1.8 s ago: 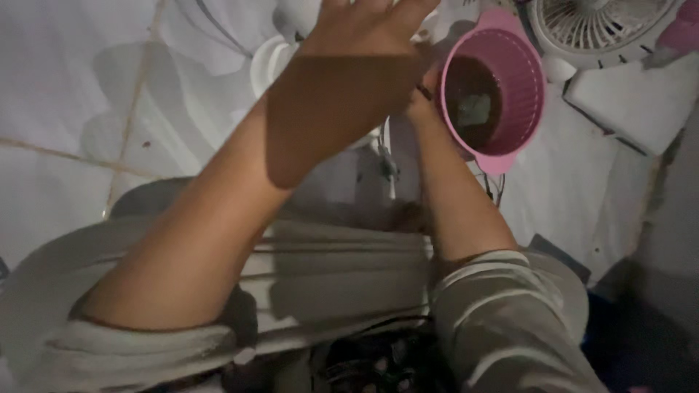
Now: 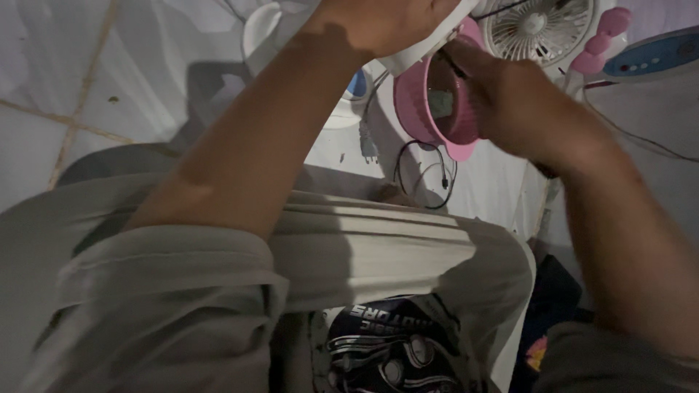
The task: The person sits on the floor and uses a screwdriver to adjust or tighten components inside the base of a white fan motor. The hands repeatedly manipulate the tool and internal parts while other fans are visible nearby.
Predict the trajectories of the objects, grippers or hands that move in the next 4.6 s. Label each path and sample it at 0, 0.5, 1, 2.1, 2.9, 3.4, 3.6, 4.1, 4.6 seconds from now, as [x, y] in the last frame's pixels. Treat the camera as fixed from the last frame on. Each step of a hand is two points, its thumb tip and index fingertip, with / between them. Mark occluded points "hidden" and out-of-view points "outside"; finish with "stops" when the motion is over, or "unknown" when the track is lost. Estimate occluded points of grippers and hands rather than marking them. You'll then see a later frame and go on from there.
purple-handled screwdriver: [497, 115] [457, 95] [518, 130] [485, 100] [477, 107] [453, 107] [451, 99] [491, 125] [472, 132]
white fan with bare motor housing: hidden hidden [432, 0] [387, 3] [385, 0] [388, 1] [387, 6] [381, 17] [385, 34]
right hand: [470, 89]/[444, 37] [453, 89]/[451, 53] [505, 105]/[497, 54] [488, 93]/[462, 67] [461, 115]/[447, 68] [460, 109]/[449, 62] [446, 93]/[438, 49] [473, 110]/[445, 45] [454, 103]/[438, 51]

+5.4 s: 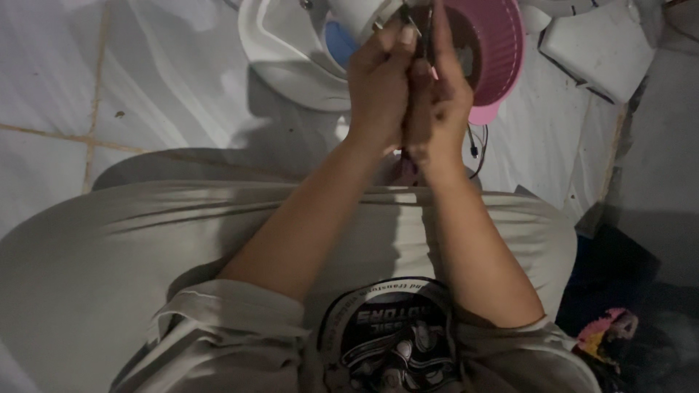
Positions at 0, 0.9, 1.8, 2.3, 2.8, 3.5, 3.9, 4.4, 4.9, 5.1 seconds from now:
purple-handled screwdriver: [421, 98] [450, 102] [442, 58] [439, 51] [439, 48] [455, 95] [477, 92] [468, 85] [465, 89] [456, 92]
white fan with bare motor housing: [363, 7] [368, 9] outside outside outside outside outside outside [365, 23] [364, 28]
left hand: [408, 32]/[425, 29] [423, 33]/[430, 42] [404, 48]/[419, 27] [392, 38]/[400, 34] [389, 46]/[397, 43] [417, 28]/[425, 40] [417, 39]/[421, 30] [413, 43]/[418, 22] [414, 45]/[414, 19] [410, 46]/[412, 18]
right hand: [425, 65]/[439, 18] [437, 72]/[426, 21] [408, 44]/[420, 36] [413, 37]/[418, 35] [417, 32]/[430, 39] [448, 83]/outside [457, 75]/[415, 21] [424, 57]/[391, 27] [436, 60]/[392, 10] [427, 60]/[413, 56]

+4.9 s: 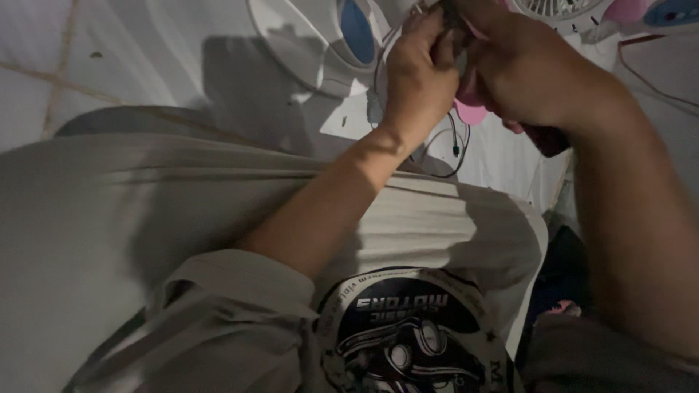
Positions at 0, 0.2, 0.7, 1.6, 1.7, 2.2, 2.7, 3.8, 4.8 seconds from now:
purple-handled screwdriver: [505, 82] [490, 85] [457, 88] [514, 87] [519, 85] [514, 74] [475, 83] [516, 72] [460, 87]
white fan with bare motor housing: [404, 3] [403, 8] [403, 5] outside outside outside outside outside outside
left hand: [449, 34]/[453, 8] [447, 34]/[453, 7] [448, 25]/[462, 6] [454, 18]/[459, 19] [455, 19]/[460, 11] [453, 23]/[460, 10] [445, 27]/[456, 9] [449, 32]/[451, 2] [444, 35]/[459, 11]
right hand: [484, 49]/outside [470, 49]/[452, 43] [459, 47]/[465, 5] [508, 54]/outside [505, 41]/[460, 0] [482, 32]/[448, 8] [465, 26]/[451, 9] [474, 47]/[437, 17] [459, 42]/[444, 13]

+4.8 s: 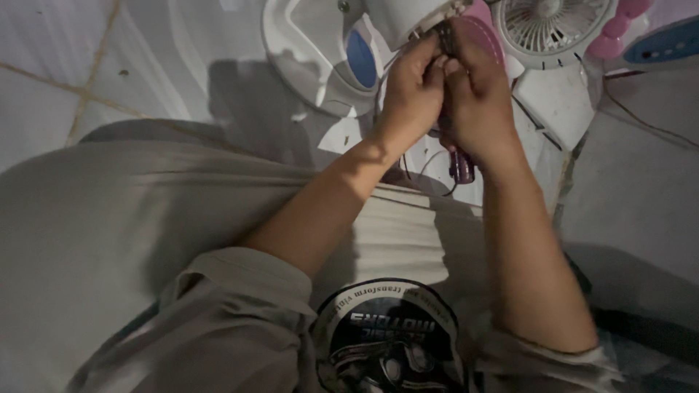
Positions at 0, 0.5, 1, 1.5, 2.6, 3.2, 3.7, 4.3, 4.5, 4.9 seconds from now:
purple-handled screwdriver: [455, 107] [440, 103] [496, 110] [502, 100] [461, 108] [500, 90] [512, 82] [496, 87] [487, 92] [470, 98]
white fan with bare motor housing: [410, 9] outside outside outside outside outside outside outside stops
left hand: [441, 59]/[456, 38] [444, 33]/[447, 56] [451, 55]/[455, 38] [449, 57]/[451, 39] [427, 48]/[440, 48] [449, 34]/[456, 32] [454, 38]/[456, 27] [444, 47]/[455, 35] [446, 46]/[456, 33] [447, 44]/[455, 23]
right hand: [455, 66]/[442, 39] [449, 65]/[462, 25] [487, 86]/[470, 18] [464, 59]/[445, 27] [457, 50]/[449, 25] [498, 31]/[479, 10] [477, 40]/[452, 12] [467, 40]/[448, 23] [461, 40]/[448, 21] [453, 46]/[446, 31]

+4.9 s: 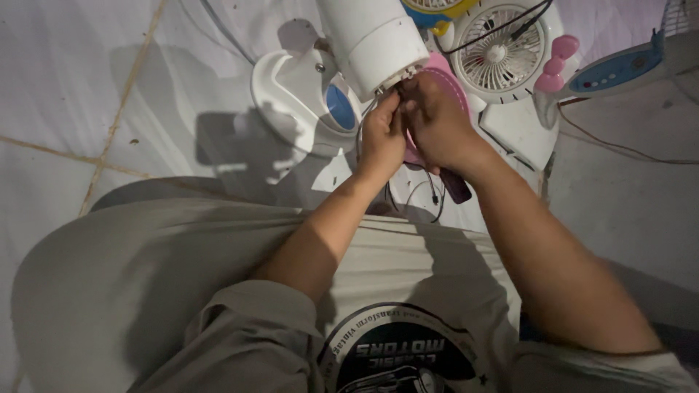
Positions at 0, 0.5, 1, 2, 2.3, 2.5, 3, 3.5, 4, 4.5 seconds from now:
purple-handled screwdriver: [434, 145] [425, 152] [418, 152] [430, 141] [429, 138] [430, 139] [417, 155] [438, 151] [465, 139] [455, 133]
left hand: [408, 103]/[413, 87] [413, 103]/[415, 87] [395, 92]/[413, 100] [409, 98]/[407, 103] [405, 102]/[404, 104] [403, 103]/[403, 107] [392, 102]/[400, 101] [399, 99]/[405, 109] [406, 103]/[409, 106] [405, 106]/[409, 114]
right hand: [412, 107]/[405, 94] [425, 109]/[416, 100] [426, 110]/[416, 99] [427, 102]/[418, 88] [425, 98]/[417, 82] [423, 98]/[416, 82] [403, 120]/[395, 104] [430, 124]/[427, 103] [440, 120]/[411, 86] [437, 120]/[401, 86]

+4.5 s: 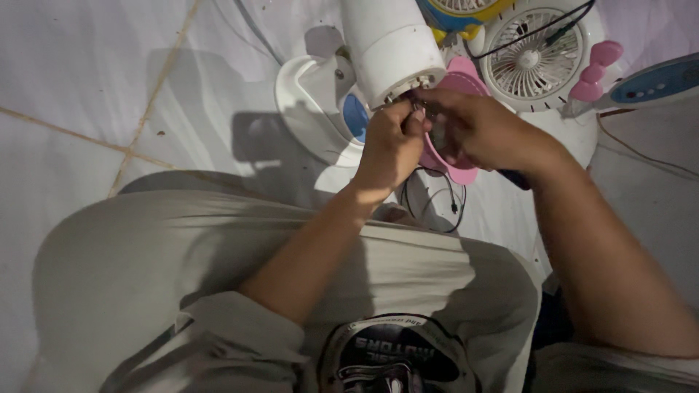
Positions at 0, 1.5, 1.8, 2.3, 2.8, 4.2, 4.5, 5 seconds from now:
purple-handled screwdriver: [472, 144] [469, 157] [481, 148] [451, 155] [470, 158] [452, 150] [432, 157] [425, 157]
right hand: [452, 129]/[416, 91] [451, 135]/[426, 95] [449, 126]/[413, 99] [433, 126]/[417, 93] [474, 117]/[481, 79] [434, 114]/[420, 90] [433, 125]/[423, 102] [426, 133]/[422, 101]

